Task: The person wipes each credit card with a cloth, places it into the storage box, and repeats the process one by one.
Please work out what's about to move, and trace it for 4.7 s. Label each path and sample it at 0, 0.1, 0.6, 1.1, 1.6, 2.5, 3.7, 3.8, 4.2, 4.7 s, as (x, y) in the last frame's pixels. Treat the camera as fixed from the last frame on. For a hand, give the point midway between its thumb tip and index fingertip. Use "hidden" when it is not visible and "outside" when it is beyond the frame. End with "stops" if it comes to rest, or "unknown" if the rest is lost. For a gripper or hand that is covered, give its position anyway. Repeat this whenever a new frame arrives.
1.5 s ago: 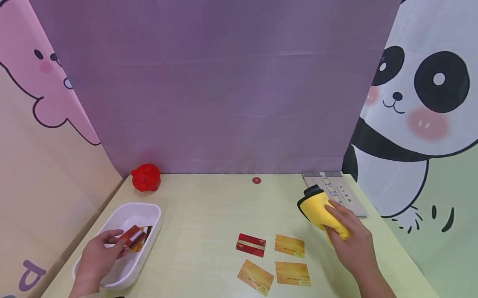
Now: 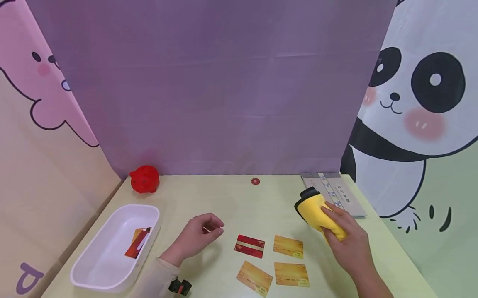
yellow cloth with black trim: (317, 213) (317, 213) (320, 213) (319, 213) (316, 213) (313, 214) (306, 216) (304, 216) (293, 217) (280, 214)
red credit card: (249, 246) (249, 246) (249, 246) (250, 247) (250, 247) (245, 244) (244, 238) (245, 240) (246, 238) (247, 235)
left hand: (233, 225) (236, 226) (248, 232) (256, 241) (256, 242) (248, 240) (242, 230) stops
right hand: (328, 215) (328, 215) (329, 214) (328, 215) (326, 216) (323, 217) (317, 219) (316, 220) (305, 221) (293, 218)

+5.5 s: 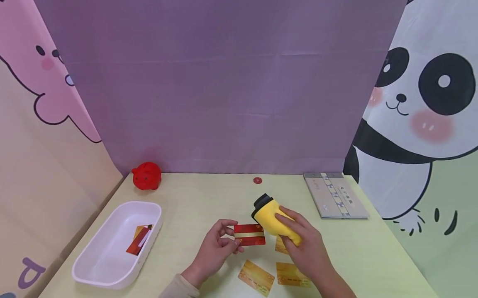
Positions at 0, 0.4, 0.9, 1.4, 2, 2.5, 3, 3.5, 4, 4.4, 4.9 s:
yellow cloth with black trim: (273, 218) (272, 218) (265, 223) (263, 226) (266, 224) (283, 216) stops
right hand: (285, 222) (284, 223) (279, 229) (277, 235) (280, 234) (296, 223) stops

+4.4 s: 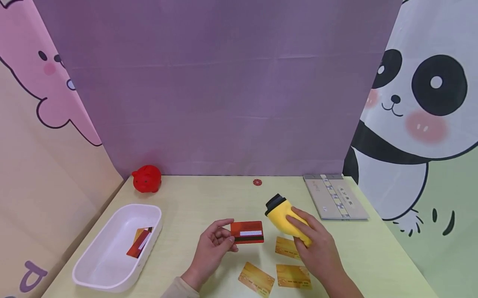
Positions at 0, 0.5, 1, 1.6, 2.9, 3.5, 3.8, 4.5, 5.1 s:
yellow cloth with black trim: (285, 218) (283, 218) (274, 222) (260, 230) (266, 227) (281, 221) (285, 217) (319, 213) (323, 213)
red credit card: (247, 233) (248, 233) (251, 234) (245, 237) (248, 232) (245, 229) (240, 225) (188, 208) (140, 214)
left hand: (244, 226) (244, 227) (248, 228) (252, 230) (247, 227) (242, 227) (237, 222) (187, 209) (144, 212)
right hand: (298, 223) (296, 223) (287, 228) (275, 239) (279, 238) (293, 228) (299, 225) (329, 217) (334, 217)

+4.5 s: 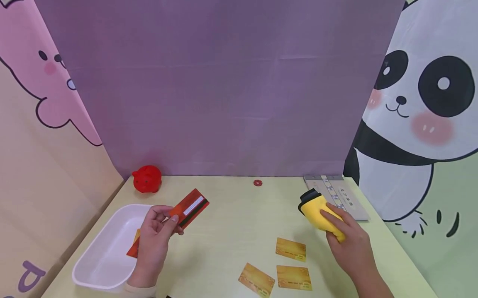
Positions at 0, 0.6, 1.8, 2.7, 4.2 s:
red credit card: (188, 209) (140, 214) (135, 234) (142, 240) (142, 239)
left hand: (187, 210) (143, 212) (143, 229) (146, 231) (240, 239)

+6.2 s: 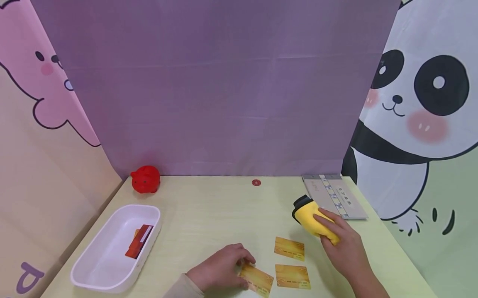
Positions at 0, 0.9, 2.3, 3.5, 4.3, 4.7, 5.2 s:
yellow cloth with black trim: (312, 218) (311, 219) (308, 220) (294, 219) (274, 223) (267, 229) (275, 228)
gold credit card: (256, 280) (254, 279) (252, 269) (253, 243) stops
left hand: (260, 270) (252, 273) (251, 258) (251, 236) stops
right hand: (324, 221) (322, 222) (320, 223) (307, 223) (287, 229) (280, 238) (287, 238)

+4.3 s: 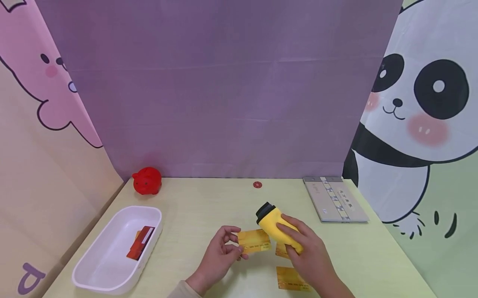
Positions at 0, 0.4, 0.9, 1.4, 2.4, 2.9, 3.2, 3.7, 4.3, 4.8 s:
yellow cloth with black trim: (276, 225) (268, 231) (276, 230) (274, 231) (284, 226) (290, 223) (290, 223) (288, 224) (274, 229) (267, 236)
right hand: (288, 231) (281, 240) (288, 240) (287, 241) (298, 233) (302, 229) (301, 229) (300, 230) (287, 238) (282, 246)

